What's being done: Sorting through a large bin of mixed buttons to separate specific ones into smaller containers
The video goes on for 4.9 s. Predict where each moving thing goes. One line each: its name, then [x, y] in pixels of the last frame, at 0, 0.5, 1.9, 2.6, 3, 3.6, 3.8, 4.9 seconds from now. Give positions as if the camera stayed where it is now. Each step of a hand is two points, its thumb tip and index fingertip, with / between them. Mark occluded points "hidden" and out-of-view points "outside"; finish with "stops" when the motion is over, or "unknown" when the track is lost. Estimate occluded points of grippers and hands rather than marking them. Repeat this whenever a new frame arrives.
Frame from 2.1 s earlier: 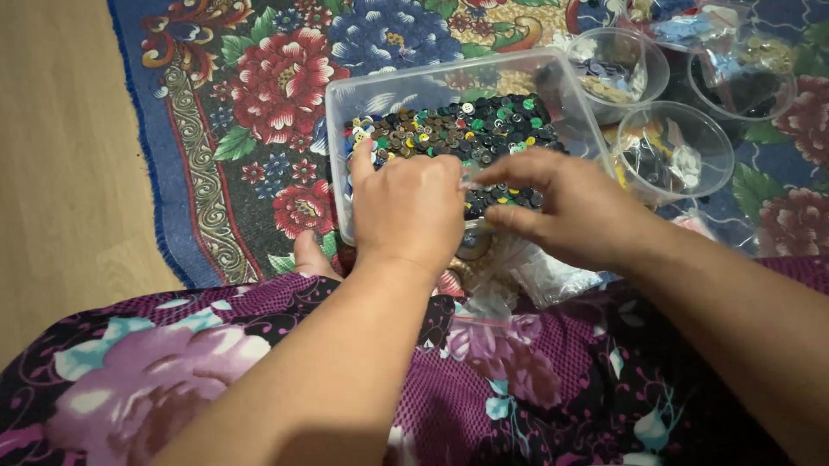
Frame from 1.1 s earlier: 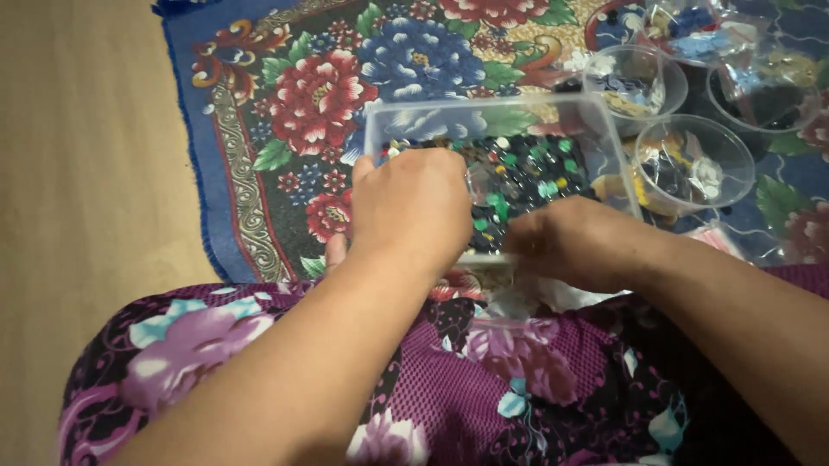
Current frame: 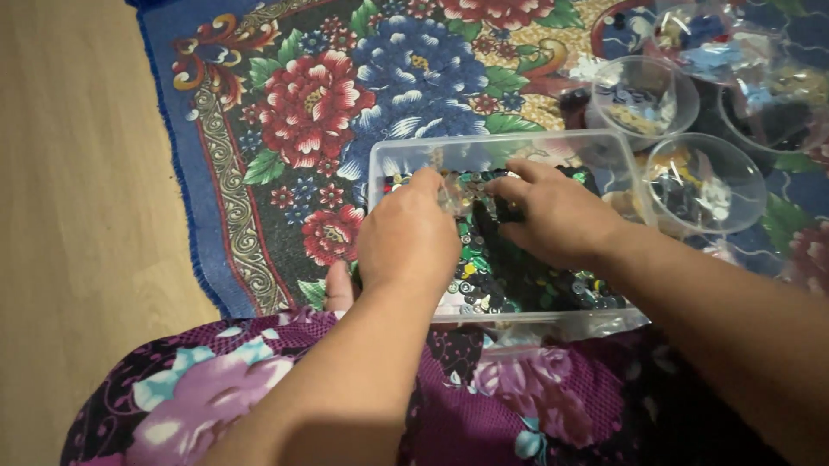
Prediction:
small clear zip bag: [453, 195] [446, 194] [449, 195] [458, 198] [457, 209] [463, 213] [472, 213] [475, 209]
left hand: [431, 214]/[439, 200] [426, 215]/[434, 208] [436, 220]/[439, 192] [445, 219]/[448, 201] [445, 218]/[456, 215] [454, 230]/[459, 228] [456, 231]/[459, 220] [462, 227]/[455, 222]
right hand: [503, 233]/[489, 192] [549, 200]/[539, 185] [526, 184]/[528, 189] [538, 164]/[543, 168] [468, 223]/[465, 230] [473, 218]/[475, 222] [534, 196]/[540, 192] [492, 204]/[496, 212]

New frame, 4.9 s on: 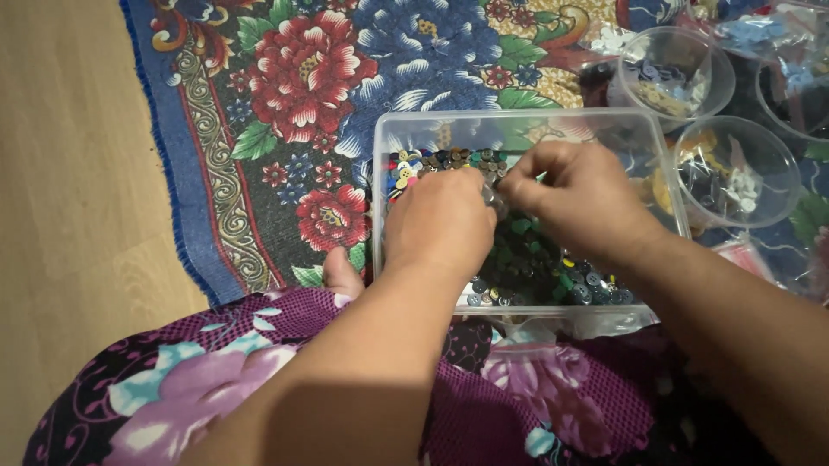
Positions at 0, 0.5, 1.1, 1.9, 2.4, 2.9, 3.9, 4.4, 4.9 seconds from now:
small clear zip bag: [494, 194] [502, 195] [515, 199] [506, 193] [496, 194] [497, 194] [503, 206] [497, 181] [492, 188]
left hand: [480, 214]/[472, 208] [489, 209]/[482, 207] [508, 214]/[507, 204] [503, 215]/[491, 199] [485, 214]/[480, 205] [490, 205]/[488, 208] [508, 226]/[493, 201] [499, 206]/[479, 183] [492, 215]/[481, 191]
right hand: [513, 190]/[516, 198] [522, 183]/[516, 192] [526, 207]/[519, 214] [561, 181]/[563, 176] [515, 190]/[512, 195] [500, 197]/[498, 217] [503, 186]/[513, 207] [583, 157]/[576, 159] [562, 173]/[558, 159]

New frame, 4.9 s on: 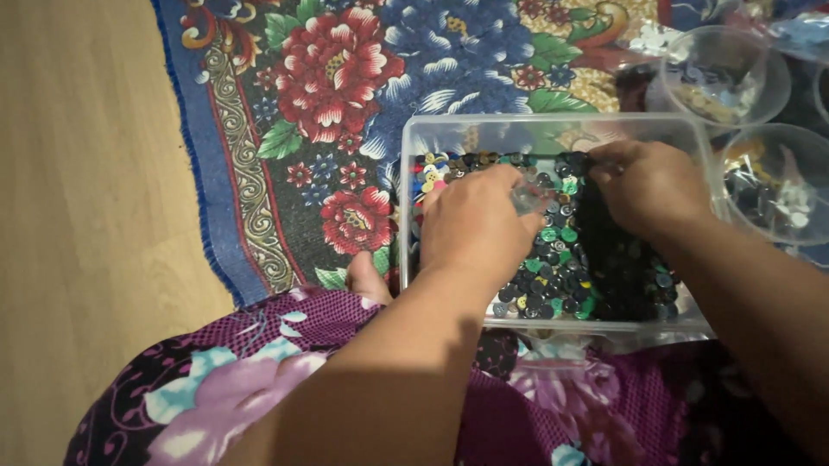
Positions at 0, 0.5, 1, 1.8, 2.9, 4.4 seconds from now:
small clear zip bag: [531, 194] [531, 194] [529, 191] [518, 185] [529, 191] [513, 182]
left hand: [531, 223]/[519, 197] [533, 221]/[514, 185] [532, 216]/[518, 190] [529, 208]/[507, 175] [528, 216]/[516, 197] [511, 207]/[506, 184]
right hand: [602, 179]/[598, 164] [613, 182]/[608, 179] [615, 175]/[621, 194] [611, 144]/[605, 140] [582, 182]/[584, 165] [532, 187]/[529, 190]

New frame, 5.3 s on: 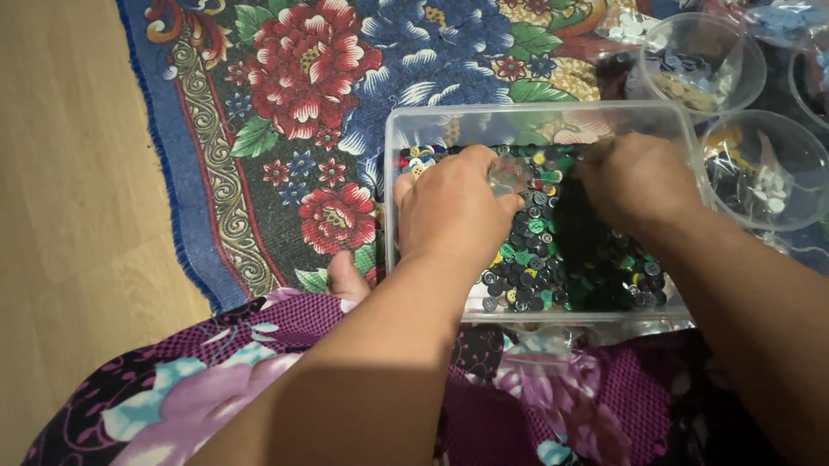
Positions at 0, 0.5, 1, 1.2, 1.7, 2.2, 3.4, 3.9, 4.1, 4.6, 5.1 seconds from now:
left hand: [510, 203]/[494, 182] [509, 195]/[489, 159] [511, 199]/[496, 168] [508, 202]/[494, 171] [513, 200]/[495, 176] [513, 204]/[498, 170] [511, 193]/[497, 173] [511, 196]/[501, 178] stops
right hand: [589, 171]/[593, 172] [550, 137]/[543, 145] [566, 145]/[564, 142] [603, 167]/[605, 158] [585, 168]/[593, 164] [576, 146]/[582, 158] [550, 144]/[547, 153] [610, 177]/[607, 167] [596, 181]/[604, 169] [561, 136]/[561, 137] [597, 172]/[606, 164]

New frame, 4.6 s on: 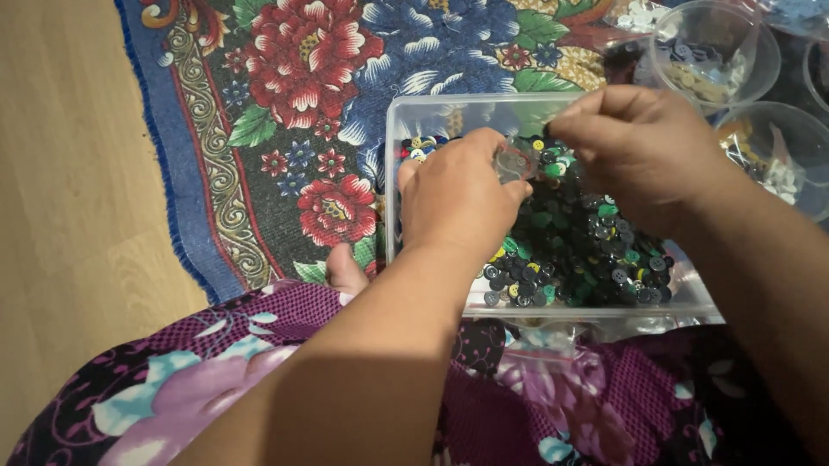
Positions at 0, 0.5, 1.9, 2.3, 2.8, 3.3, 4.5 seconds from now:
small clear zip bag: [516, 159] [514, 163] [513, 164] [513, 165] [514, 169] [520, 171] [528, 172]
left hand: [517, 190]/[501, 162] [515, 190]/[505, 167] [513, 191]/[504, 171] [516, 193]/[503, 170] [505, 199]/[509, 171] [519, 202]/[511, 169] [518, 194]/[515, 177]
right hand: [565, 124]/[565, 126] [599, 162]/[608, 155] [570, 166]/[567, 149] [570, 158]/[575, 164] [532, 171]/[538, 180] [542, 181]/[537, 171] [594, 175]/[591, 171]

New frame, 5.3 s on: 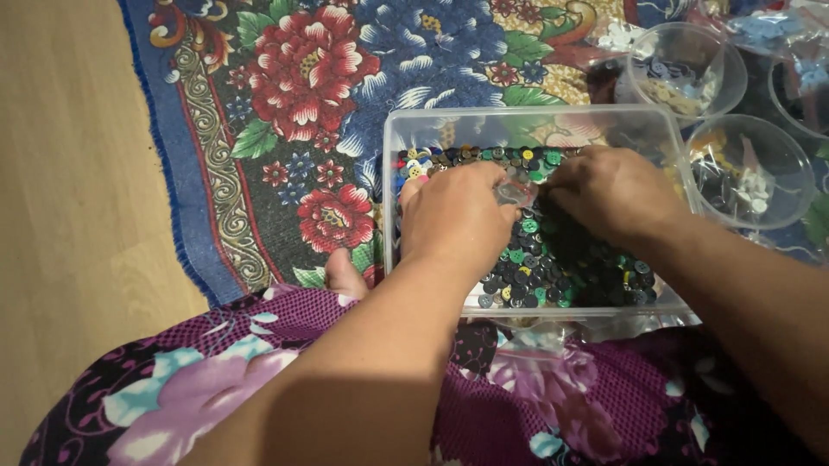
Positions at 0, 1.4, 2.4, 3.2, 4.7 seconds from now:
small clear zip bag: [516, 190] [506, 171] [484, 151] [494, 179] [493, 188]
left hand: [506, 208]/[499, 180] [500, 196]/[490, 156] [480, 135]/[475, 106] [509, 202]/[493, 179] [494, 213]/[491, 189]
right hand: [559, 197]/[555, 186] [544, 149]/[536, 143] [531, 176]/[524, 169] [546, 209]/[546, 199] [536, 202]/[523, 185]

